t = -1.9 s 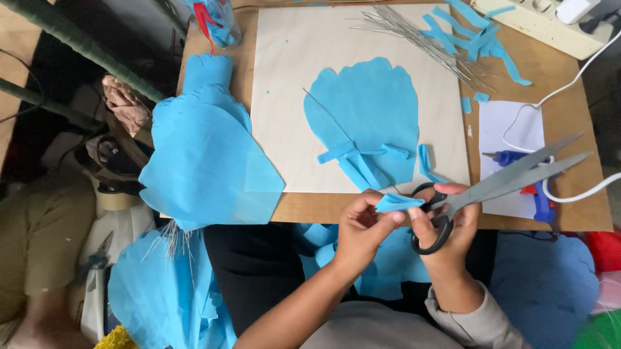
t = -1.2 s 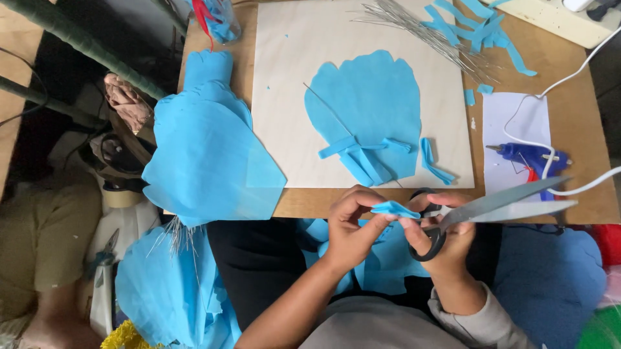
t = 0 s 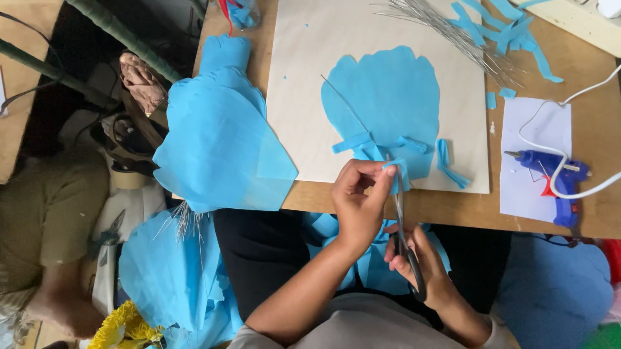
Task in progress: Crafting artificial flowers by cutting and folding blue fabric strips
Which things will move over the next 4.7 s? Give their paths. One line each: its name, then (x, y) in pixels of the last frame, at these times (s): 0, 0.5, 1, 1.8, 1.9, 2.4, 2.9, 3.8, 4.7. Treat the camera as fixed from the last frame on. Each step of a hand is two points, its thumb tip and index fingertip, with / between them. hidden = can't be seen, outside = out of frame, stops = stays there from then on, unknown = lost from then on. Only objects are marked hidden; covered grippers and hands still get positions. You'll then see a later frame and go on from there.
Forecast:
black-handled scissors: (401, 218) (405, 217) (403, 214) (407, 216) (407, 216) (404, 216) (406, 217) (415, 212) (419, 205)
long folded blue fabric strip: (398, 174) (400, 181) (397, 177) (400, 170) (400, 171) (396, 165) (398, 169) (409, 184) (413, 197)
left hand: (392, 172)/(386, 173) (395, 177)/(391, 177) (391, 170)/(387, 172) (397, 176)/(392, 177) (397, 177)/(392, 177) (393, 172)/(389, 174) (396, 178)/(393, 177) (406, 178)/(403, 175) (409, 189)/(408, 186)
right hand: (393, 259)/(387, 229) (396, 252)/(391, 228) (395, 252)/(391, 228) (395, 248)/(393, 226) (396, 248)/(394, 226) (392, 252)/(393, 233) (394, 250)/(393, 233) (400, 245)/(402, 228) (403, 240)/(405, 220)

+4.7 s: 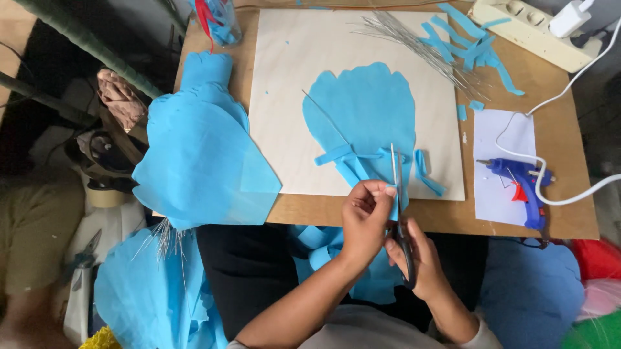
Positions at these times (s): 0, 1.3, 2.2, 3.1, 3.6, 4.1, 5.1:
black-handled scissors: (400, 208) (446, 252) (580, 246) (572, 149) stops
long folded blue fabric strip: (394, 202) (308, 230) (288, 290) (296, 242) (287, 256) (313, 198) (338, 180)
bent folded blue fabric strip: (424, 174) (424, 174) (424, 174) (424, 174) (431, 190) (369, 159) hidden
bundle of folded blue strips: (353, 169) (353, 169) (353, 169) (353, 169) (353, 169) (360, 186) (401, 166)
small folded blue fabric offcut: (405, 194) (393, 238) stops
left hand: (390, 194)/(390, 191) (313, 231)/(313, 217) (293, 295)/(298, 287) (306, 249)/(320, 255) (302, 264)/(326, 269) (321, 211)/(315, 199) (328, 193)/(326, 181)
right hand: (387, 244)/(388, 225) (426, 275)/(435, 249) (565, 283)/(591, 257) outside (427, 207)/(429, 183) (353, 213)/(359, 169) (397, 184)/(395, 164)

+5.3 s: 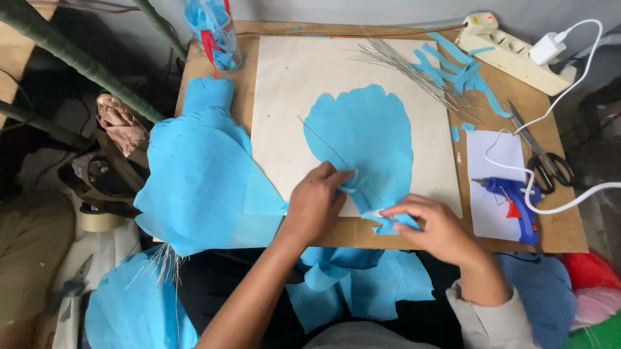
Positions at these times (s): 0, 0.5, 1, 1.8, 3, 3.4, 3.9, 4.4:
long folded blue fabric strip: (349, 184) (365, 199) (371, 203) (381, 211) (484, 188) (458, 234) (444, 279) (426, 273)
bundle of folded blue strips: (388, 219) (376, 231) (376, 231) (426, 62) stops
small folded blue fabric offcut: (385, 230) (388, 233) (410, 232) hidden hidden hidden hidden hidden
left hand: (341, 196)/(348, 180) (348, 204)/(355, 197) (349, 209)/(367, 194) (358, 223)/(377, 200) (480, 195)/(482, 181) (423, 257)/(416, 245) (329, 326)/(329, 306) (408, 277)/(410, 281)
right hand: (397, 230)/(384, 214) (388, 243)/(385, 227) (403, 237)/(406, 231) (452, 67)/(456, 44) (484, 197)/(465, 192) (482, 201)/(494, 198) (477, 262)/(489, 256) (441, 280)/(443, 276)

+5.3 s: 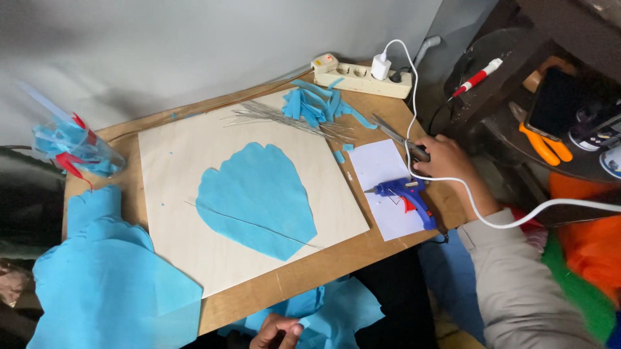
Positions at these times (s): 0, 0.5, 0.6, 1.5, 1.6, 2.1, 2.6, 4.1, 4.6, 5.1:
black-handled scissors: (408, 143) (423, 148) (441, 157) (295, 290) (290, 287) (287, 282) (289, 282) (298, 281) (304, 285) (310, 288)
long folded blue fabric strip: (303, 321) (305, 319) (303, 317) (283, 282) (283, 275) (276, 260) (278, 258) (288, 262) (286, 272) (281, 275)
left hand: (299, 327)/(299, 324) (303, 325)/(301, 327) (299, 322)/(300, 319) (261, 272)/(261, 274) (261, 272)/(261, 271) (256, 270)/(260, 271) (256, 268)/(259, 269) (264, 275)/(265, 274) (256, 288)/(260, 279) (249, 283)/(252, 278)
right hand: (419, 169)/(418, 144) (432, 168)/(432, 146) (447, 180)/(452, 153) (299, 331)/(291, 301) (294, 327)/(287, 300) (290, 328)/(288, 302) (294, 323)/(290, 302) (305, 319)/(298, 298) (321, 324)/(310, 303) (331, 324)/(318, 303)

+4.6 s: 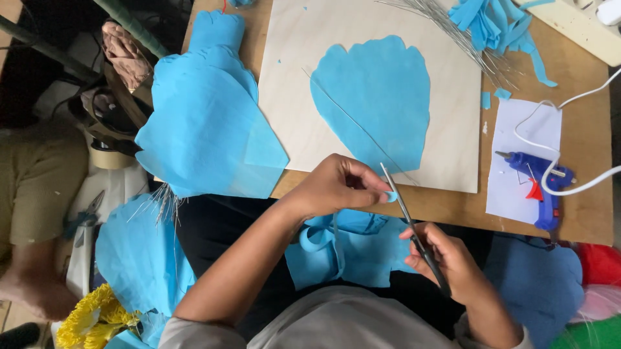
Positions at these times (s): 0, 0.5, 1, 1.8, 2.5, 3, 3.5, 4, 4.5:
black-handled scissors: (409, 221) (412, 226) (441, 238) (452, 241) (508, 212) (458, 177) (429, 182) (420, 191) (419, 201)
long folded blue fabric strip: (391, 197) (385, 197) (307, 178) (319, 98) stops
narrow blue fabric strip: hidden hidden hidden hidden (484, 130) (369, 198) (360, 208) (369, 181) (371, 189)
left hand: (379, 201)/(386, 194) (377, 193)/(380, 189) (347, 114)/(357, 113) (487, 6)/outside (470, 145)/(479, 140) (337, 205)/(338, 208) (333, 192)/(333, 202) (378, 202)/(378, 196) (387, 202)/(386, 198)
right hand: (404, 263)/(404, 239) (413, 268)/(410, 243) (443, 275)/(440, 251) (470, 279)/(456, 267) (469, 241)/(480, 212) (414, 199)/(435, 182) (394, 210)/(409, 188) (372, 217)/(395, 190) (371, 219)/(398, 194)

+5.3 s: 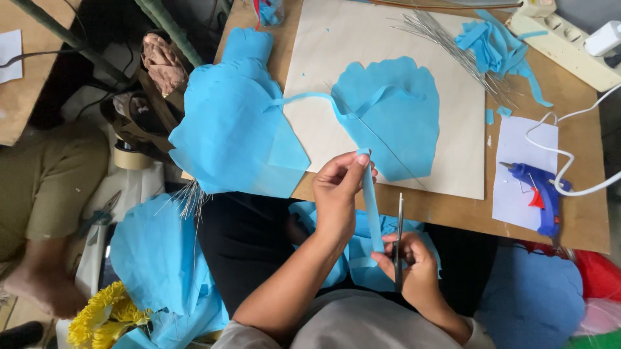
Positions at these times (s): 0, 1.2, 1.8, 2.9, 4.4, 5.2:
black-handled scissors: (399, 244) (423, 202) (423, 202) (420, 207) (422, 215) (428, 221)
narrow blue fabric strip: (371, 199) (421, 178) (421, 179) (414, 176) (413, 179) (411, 182)
left hand: (362, 162)/(366, 156) (413, 186)/(415, 187) (415, 186)/(413, 188) (408, 182)/(407, 184) (401, 185)/(407, 184) (404, 191)/(408, 192)
right hand: (375, 260)/(386, 241) (401, 237)/(403, 213) (404, 236)/(404, 221) (403, 239)/(401, 222) (411, 250)/(410, 232) (416, 255)/(417, 239)

